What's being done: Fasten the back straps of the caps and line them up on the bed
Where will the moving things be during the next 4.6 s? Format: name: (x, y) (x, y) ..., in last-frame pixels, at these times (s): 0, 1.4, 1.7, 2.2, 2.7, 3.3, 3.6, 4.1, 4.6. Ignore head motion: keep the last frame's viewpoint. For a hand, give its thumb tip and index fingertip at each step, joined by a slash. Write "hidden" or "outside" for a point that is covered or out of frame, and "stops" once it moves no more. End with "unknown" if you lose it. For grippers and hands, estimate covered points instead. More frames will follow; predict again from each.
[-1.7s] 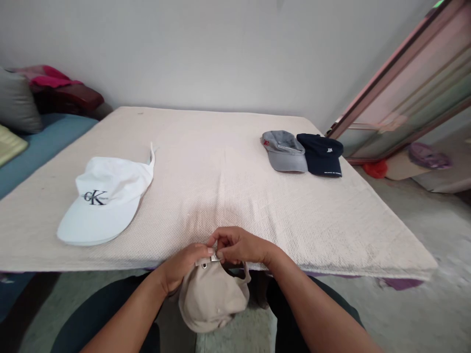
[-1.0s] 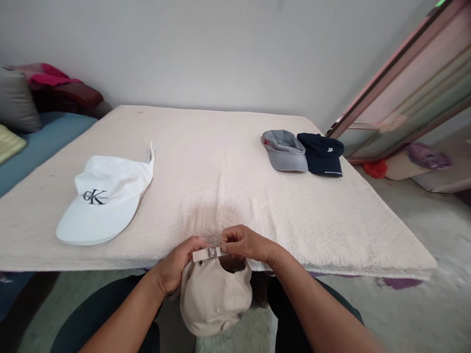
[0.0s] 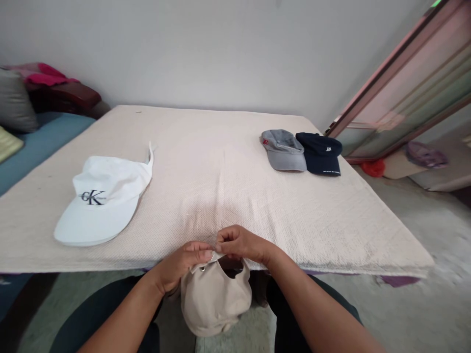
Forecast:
beige cap: (216, 296) (211, 201) (236, 150) (251, 145) (244, 149) stops
white CK cap: (104, 198) (104, 198) (104, 198) (104, 198) (104, 198) (104, 198) (104, 198) (101, 190) (188, 236)
left hand: (214, 254)/(218, 256) (181, 193)/(185, 186) (195, 196)/(200, 194) (196, 201)/(199, 200) (190, 203)/(194, 203) (158, 211)/(156, 213) (155, 209)/(152, 212) (161, 210)/(157, 213) (158, 195)/(173, 194)
right hand: (215, 249)/(224, 253) (254, 202)/(247, 196) (266, 163)/(265, 159) (263, 158)/(268, 162) (262, 162)/(266, 163) (158, 188)/(161, 185) (126, 204)/(132, 200) (134, 182)/(143, 183) (221, 226)/(217, 221)

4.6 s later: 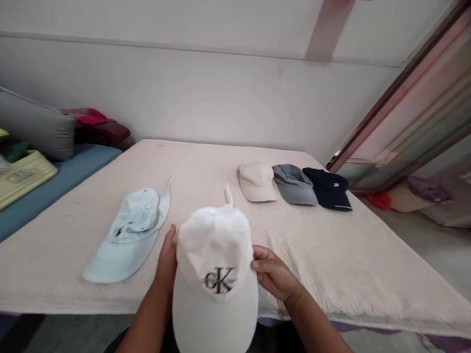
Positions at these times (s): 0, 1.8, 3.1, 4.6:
white CK cap: (216, 275) (266, 311) (260, 316) (261, 324)
right hand: (251, 265)/(246, 259) (274, 243)/(274, 252) (262, 256)/(265, 264) (262, 264)/(265, 269)

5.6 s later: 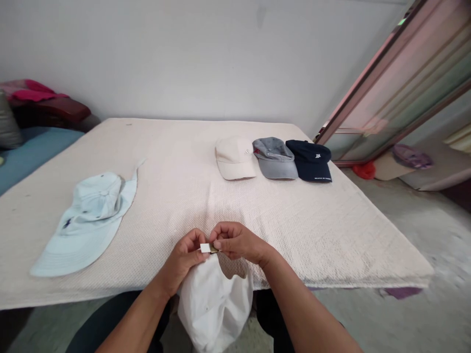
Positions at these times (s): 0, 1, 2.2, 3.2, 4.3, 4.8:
white CK cap: (215, 302) (216, 304) (217, 300) (218, 302) (209, 285) (219, 275)
left hand: (210, 253)/(202, 248) (216, 256)/(208, 251) (207, 245)/(198, 253) (205, 248)/(206, 249) (184, 226)/(185, 226) (201, 231)/(201, 223)
right hand: (214, 245)/(214, 242) (217, 248)/(211, 241) (217, 242)/(214, 237) (214, 242)/(213, 237) (225, 240)/(222, 242) (244, 220)/(242, 219)

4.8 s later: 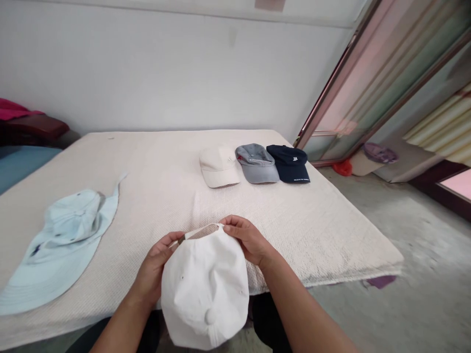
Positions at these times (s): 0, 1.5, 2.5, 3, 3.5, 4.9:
white CK cap: (205, 288) (286, 208) (325, 222) stops
light blue cap: (60, 245) (60, 245) (60, 245) (60, 245) (60, 245) (164, 276)
left hand: (181, 244)/(183, 236) (209, 225)/(218, 222) (176, 234)/(176, 231) (106, 254)/(102, 252) outside (110, 266)/(113, 256)
right hand: (224, 228)/(223, 227) (334, 217)/(328, 210) (275, 218)/(270, 218) (185, 247)/(177, 250) (162, 264)/(151, 270) (199, 242)/(187, 237)

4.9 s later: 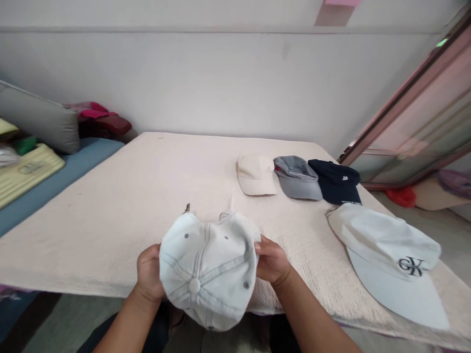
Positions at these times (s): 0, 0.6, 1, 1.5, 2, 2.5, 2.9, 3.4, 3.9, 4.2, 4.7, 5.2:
light blue cap: (209, 270) (227, 295) (227, 296) (230, 304) (230, 304) (233, 305) (233, 306) (233, 306) (234, 310) stops
left hand: (167, 248)/(170, 240) (217, 263)/(223, 251) (218, 240)/(224, 242) (234, 250)/(235, 258) (227, 247)/(227, 243) (224, 247)/(224, 246) (221, 250)/(224, 249) (222, 251)/(222, 248) (230, 256)/(230, 258) (229, 256)/(230, 252) stops
right hand: (251, 246)/(235, 238) (260, 243)/(256, 241) (260, 223)/(252, 229) (239, 241)/(237, 241) (253, 231)/(246, 232) (252, 236)/(250, 247) (246, 246)/(247, 256) (247, 252)/(248, 262) (244, 256)/(245, 264) (244, 254)/(247, 263) (244, 252)/(248, 261) (242, 256)/(247, 267)

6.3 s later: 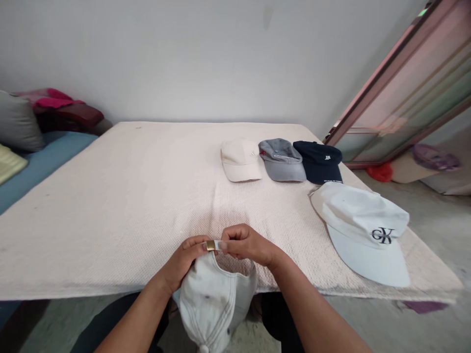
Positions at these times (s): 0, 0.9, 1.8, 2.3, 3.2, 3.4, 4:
left hand: (212, 245)/(213, 249) (214, 253)/(213, 258) (210, 252)/(212, 247) (211, 256)/(213, 248) (211, 246)/(217, 245) (200, 233)/(218, 250) (206, 245)/(210, 258)
right hand: (219, 247)/(226, 254) (218, 252)/(225, 257) (220, 246)/(225, 252) (220, 249)/(225, 257) (218, 248)/(216, 245) (216, 247)/(214, 246) (215, 253)/(212, 248)

